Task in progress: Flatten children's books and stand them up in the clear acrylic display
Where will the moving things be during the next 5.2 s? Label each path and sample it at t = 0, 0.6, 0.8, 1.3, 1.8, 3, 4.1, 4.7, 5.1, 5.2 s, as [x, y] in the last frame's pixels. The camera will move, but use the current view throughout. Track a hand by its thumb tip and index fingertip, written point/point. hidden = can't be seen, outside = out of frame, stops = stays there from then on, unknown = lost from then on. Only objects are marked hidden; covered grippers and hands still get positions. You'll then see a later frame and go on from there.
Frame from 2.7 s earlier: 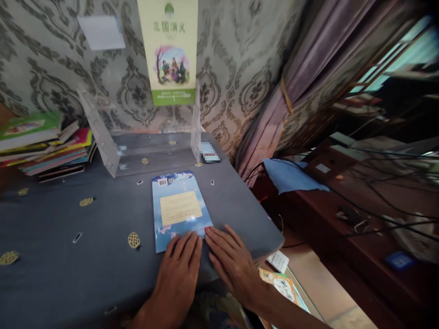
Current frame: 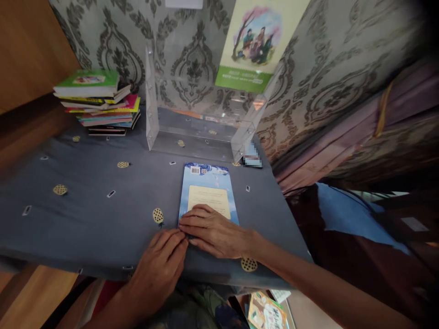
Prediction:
blue children's fairy tale book: [209, 198] [209, 198] [209, 198] [209, 198] [209, 198] [209, 198] [209, 201] [206, 247] [247, 207] [236, 184]
left hand: [182, 252]/[193, 242] [182, 239]/[192, 234] [183, 235]/[192, 230] [186, 221]/[194, 211] [188, 206]/[195, 196] [193, 180]/[192, 175] [193, 181]/[195, 167] [188, 215]/[194, 195] unknown
right hand: [188, 242]/[176, 231] [187, 234]/[176, 218] [187, 227]/[176, 216] [186, 204]/[176, 195] [187, 190]/[178, 184] [194, 171]/[188, 162] [231, 232]/[228, 204] [240, 299]/[225, 276] [297, 217]/[274, 211] [292, 169]/[277, 188]

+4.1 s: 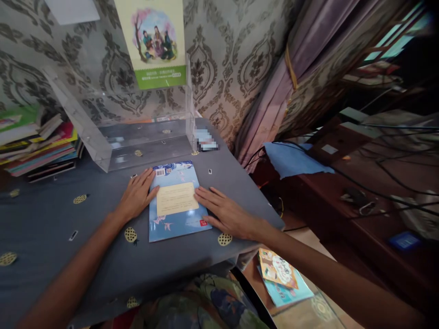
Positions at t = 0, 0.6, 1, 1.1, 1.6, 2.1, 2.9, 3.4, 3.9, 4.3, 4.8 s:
blue children's fairy tale book: [177, 199] [182, 243] [164, 203] [162, 183] [177, 203] stops
left hand: [157, 186]/[157, 173] [159, 221]/[161, 200] unknown
right hand: [202, 219]/[192, 195] [219, 275]/[200, 262] [208, 191]/[203, 190] [196, 152]/[204, 169] [182, 167]/[193, 174] [159, 185]/[149, 179] [156, 186]/[148, 176] [168, 182]/[162, 172] [189, 172]/[180, 165] [193, 167]/[185, 156] [199, 173]/[188, 161]

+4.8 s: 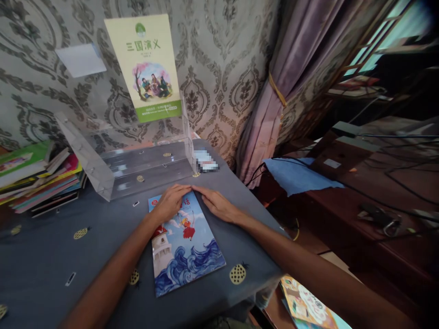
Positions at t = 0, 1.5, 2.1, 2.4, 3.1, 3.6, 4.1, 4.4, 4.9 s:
left hand: [181, 196]/[195, 190] [184, 202]/[195, 200] [185, 211]/[197, 208] [188, 218]/[199, 210] [187, 230]/[207, 227] [188, 241]/[209, 239] [193, 254]/[213, 249] [194, 264]/[215, 258] [198, 292]/[218, 272]
right hand: [201, 197]/[189, 186] [218, 224]/[194, 213] [225, 238]/[199, 224] [227, 241]/[200, 229] [234, 251]/[203, 237] [236, 265]/[208, 249] [238, 274]/[212, 262] [237, 277]/[213, 265] [238, 280]/[215, 267]

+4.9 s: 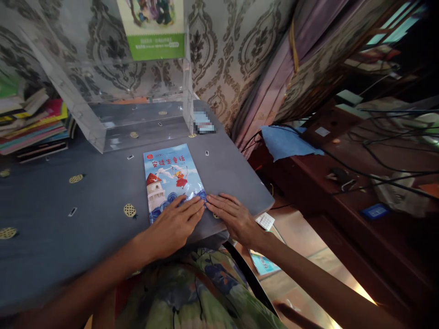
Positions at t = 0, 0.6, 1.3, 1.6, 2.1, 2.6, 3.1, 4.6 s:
left hand: [188, 221]/[206, 209] [173, 232]/[194, 215] [145, 244]/[163, 223] [146, 243]/[163, 224] [146, 243]/[161, 226] [145, 241]/[163, 223] [144, 239]/[162, 223] [175, 215]/[184, 204]
right hand: [222, 215]/[204, 203] [218, 216]/[201, 205] [203, 225]/[186, 211] [178, 240]/[160, 220] [161, 244]/[144, 216] [150, 203]/[136, 185] [156, 162]/[156, 149] [190, 210]/[180, 188]

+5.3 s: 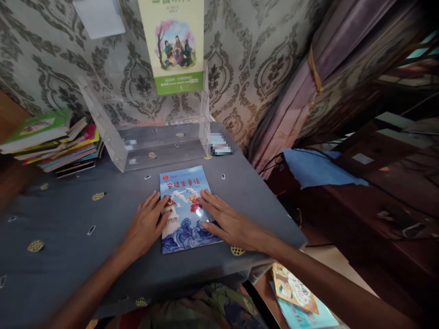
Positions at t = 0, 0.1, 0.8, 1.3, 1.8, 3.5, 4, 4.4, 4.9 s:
blue children's fairy tale book: [188, 207] [188, 207] [187, 204] [184, 200] [179, 168] [173, 158] [174, 159] [175, 152] [180, 152]
left hand: [167, 212]/[169, 197] [167, 210]/[168, 196] [173, 194]/[173, 194] [163, 188]/[165, 188] [153, 168]/[151, 173] [142, 145]/[156, 162] unknown
right hand: [202, 228]/[196, 198] [203, 227]/[196, 196] [197, 221]/[198, 190] [207, 196]/[203, 181] [210, 172]/[199, 169] [199, 112]/[196, 133] [189, 122]/[186, 140] [199, 115]/[196, 134] [191, 136]/[191, 136]

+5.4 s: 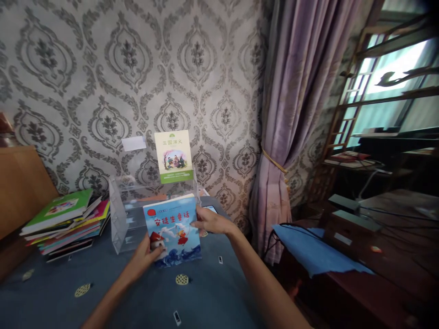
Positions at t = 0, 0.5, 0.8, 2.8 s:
blue children's fairy tale book: [174, 232] [173, 231] [173, 232] [172, 148]
left hand: [165, 245]/[161, 233] [165, 246]/[161, 233] [165, 246]/[161, 231] [161, 158]/[156, 153]
right hand: [190, 228]/[188, 218] [189, 225]/[190, 218] [191, 234]/[185, 221] [188, 153]/[189, 150]

